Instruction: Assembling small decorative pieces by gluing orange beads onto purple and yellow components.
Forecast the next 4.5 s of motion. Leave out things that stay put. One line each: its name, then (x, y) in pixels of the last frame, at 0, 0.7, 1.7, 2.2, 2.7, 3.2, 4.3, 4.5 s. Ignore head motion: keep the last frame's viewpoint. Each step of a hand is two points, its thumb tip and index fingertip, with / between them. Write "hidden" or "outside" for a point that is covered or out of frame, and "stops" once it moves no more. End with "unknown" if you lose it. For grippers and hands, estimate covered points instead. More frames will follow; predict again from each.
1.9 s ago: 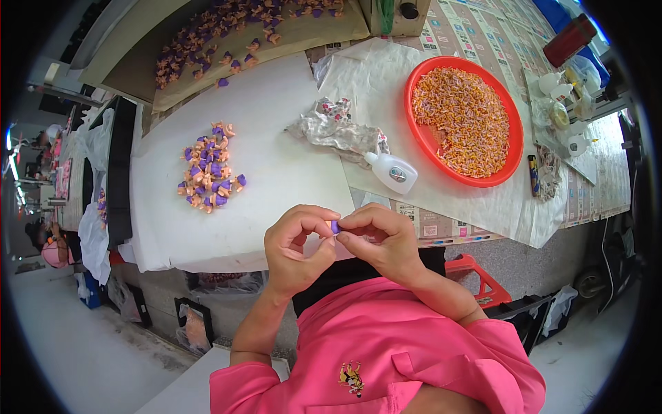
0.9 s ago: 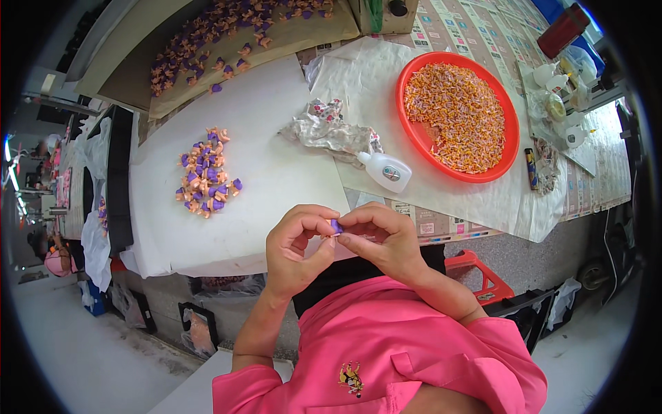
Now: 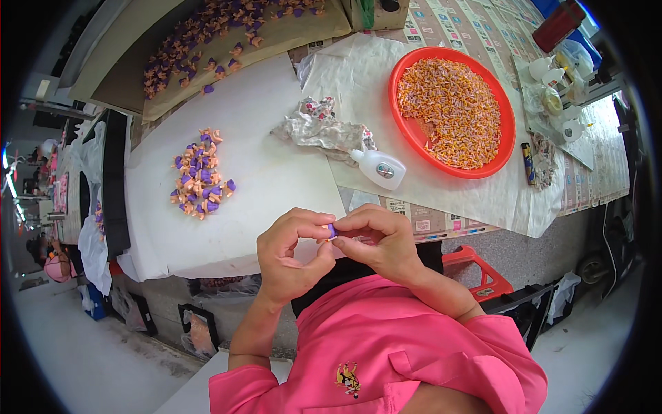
purple and peach figurine: (330, 231) (333, 232) (338, 230) (251, 224) (222, 230) (281, 230) (313, 217) (315, 217)
left hand: (329, 243)/(327, 234) (327, 243)/(328, 234) (335, 242)/(337, 233) (255, 234)/(248, 222) (226, 237)/(221, 224) (283, 237)/(282, 220) (313, 234)/(315, 223) (312, 231)/(316, 223)
right hand: (340, 241)/(337, 228) (343, 235)/(341, 230) (346, 233)/(346, 229) (333, 226)/(328, 215) (278, 242)/(270, 227) (296, 236)/(292, 222) (330, 242)/(326, 226) (333, 244)/(324, 230)

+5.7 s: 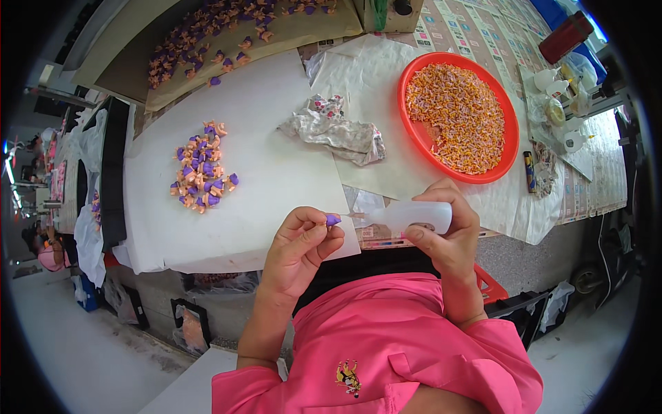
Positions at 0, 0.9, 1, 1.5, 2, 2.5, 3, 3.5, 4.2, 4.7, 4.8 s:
purple and peach figurine: (330, 220) (344, 223) (345, 223) (342, 223) (336, 229) (338, 233) (337, 237) (348, 246) (358, 252) (341, 279) (333, 298)
white glue bottle: (412, 218) (399, 226) (399, 226) (409, 223) (415, 212) (389, 181) (378, 178) stops
left hand: (319, 228)/(319, 217) (337, 226)/(340, 219) (339, 227)/(341, 219) (339, 225)/(343, 214) (333, 234)/(341, 220) (344, 240)/(343, 225) (345, 245)/(345, 230) (355, 255)/(358, 240) (369, 262)/(370, 249) (347, 296)/(347, 287) (335, 317)/(334, 312)
right hand: (403, 230)/(415, 202) (398, 237)/(411, 210) (398, 237)/(410, 210) (410, 229)/(423, 205) (418, 216)/(428, 195) (396, 188)/(404, 173) (387, 187)/(398, 170) (395, 193)/(406, 178) (401, 198)/(414, 182) (391, 213)/(403, 196) (386, 227)/(398, 208)

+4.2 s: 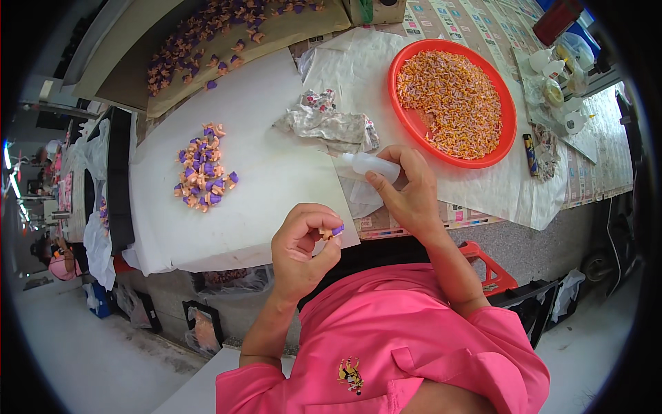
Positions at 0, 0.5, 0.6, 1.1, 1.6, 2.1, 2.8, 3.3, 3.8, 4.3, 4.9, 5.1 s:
purple and peach figurine: (332, 232) (314, 258) (306, 277) (263, 392) outside (304, 413) (139, 186) (143, 131) hidden hidden hidden hidden
pile of purple and peach figurines: (204, 170) (204, 170) (204, 170) (204, 170) (204, 170) (204, 170) (204, 170) (122, 125) (116, 108) (110, 99) (96, 110) (161, 188)
left hand: (339, 240)/(337, 225) (317, 273)/(312, 262) (305, 294)/(299, 287) (262, 413)/(250, 413) outside outside (134, 184)/(116, 164) (126, 143)/(111, 128) (144, 98)/(137, 85) (141, 73)/(137, 65) (120, 78)/(120, 74) (146, 30)/(143, 26)
right hand: (374, 175)/(385, 159) (361, 191)/(371, 172) (356, 204)/(365, 184) (310, 373)/(308, 366) outside outside (162, 227)/(156, 216) (174, 148)/(170, 141) (182, 121)/(179, 114) (202, 98)/(198, 91) (206, 71)/(202, 65) (231, 45)/(224, 37)

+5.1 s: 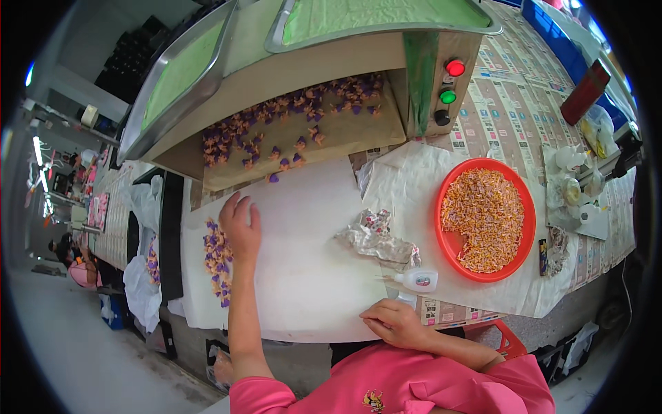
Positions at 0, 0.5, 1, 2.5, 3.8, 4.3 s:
white glue bottle: (419, 279) (419, 279) (419, 279) (414, 283) (430, 319) (438, 322)
left hand: (251, 207)/(246, 199) (347, 74)/(325, 63) (351, 65)/(338, 61) (342, 332)/(334, 311) (346, 338)/(347, 328) (352, 342)/(352, 333)
right hand: (369, 322)/(365, 316) (409, 302)/(407, 294) (418, 278)/(417, 270) (387, 327)/(390, 314) (382, 355)/(392, 343) (385, 356)/(396, 344)

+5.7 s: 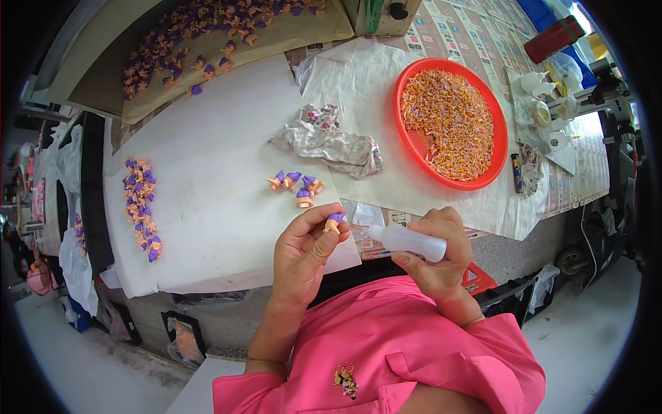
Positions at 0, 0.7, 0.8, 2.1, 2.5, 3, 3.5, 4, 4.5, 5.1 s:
white glue bottle: (411, 242) (410, 241) (410, 241) (411, 241) (406, 208) (387, 174) stops
purple and peach figurine: (334, 223) (341, 219) (342, 219) (347, 217) (362, 214) (427, 212) (426, 224) (407, 222) (392, 234) (388, 249)
tiny orange bead: hidden hidden hidden hidden hidden hidden hidden (488, 133) (436, 215) (397, 251)
left hand: (335, 235)/(333, 205) (342, 230)/(341, 202) (342, 230)/(341, 202) (347, 226)/(344, 201) (359, 225)/(357, 198) (420, 215)/(422, 195) (414, 227)/(420, 207) (392, 225)/(400, 207) (381, 240)/(385, 219) (385, 257)/(389, 236)
right hand: (389, 254)/(411, 228) (395, 248)/(415, 221) (395, 248)/(415, 221) (403, 245)/(423, 216) (421, 202)/(440, 186) (484, 157)/(495, 144) (493, 119)/(490, 112) (496, 136)/(495, 128) (442, 218)/(446, 208) (404, 255)/(409, 245)

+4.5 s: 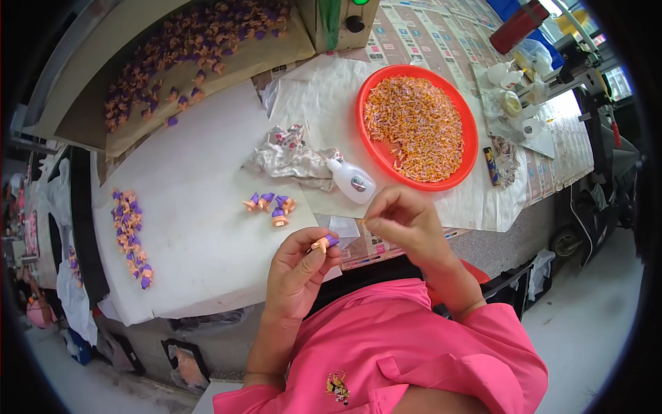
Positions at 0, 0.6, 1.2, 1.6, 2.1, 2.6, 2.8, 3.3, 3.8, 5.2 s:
purple and peach figurine: (325, 243) (327, 257) (338, 255) (339, 259) (339, 259) (342, 255) (342, 255) (340, 255) (345, 251) (265, 269)
tiny orange bead: (364, 221) (336, 258) (347, 256) (345, 258) (344, 258) hidden hidden hidden hidden hidden
left hand: (314, 249)/(319, 230) (324, 264)/(327, 245) (337, 259)/(342, 244) (339, 264)/(343, 247) (338, 263)/(343, 247) (342, 260)/(345, 244) (343, 260)/(348, 244) (339, 260)/(345, 244) (344, 255)/(352, 242) (266, 274)/(266, 258)
right hand: (371, 223)/(374, 214) (344, 261)/(347, 251) (354, 258)/(357, 251) (353, 259)/(359, 253) (351, 259)/(358, 253) (353, 258)/(359, 250) (352, 258)/(359, 249) (348, 256)/(354, 241) (354, 255)/(360, 239) (301, 265)/(306, 251)

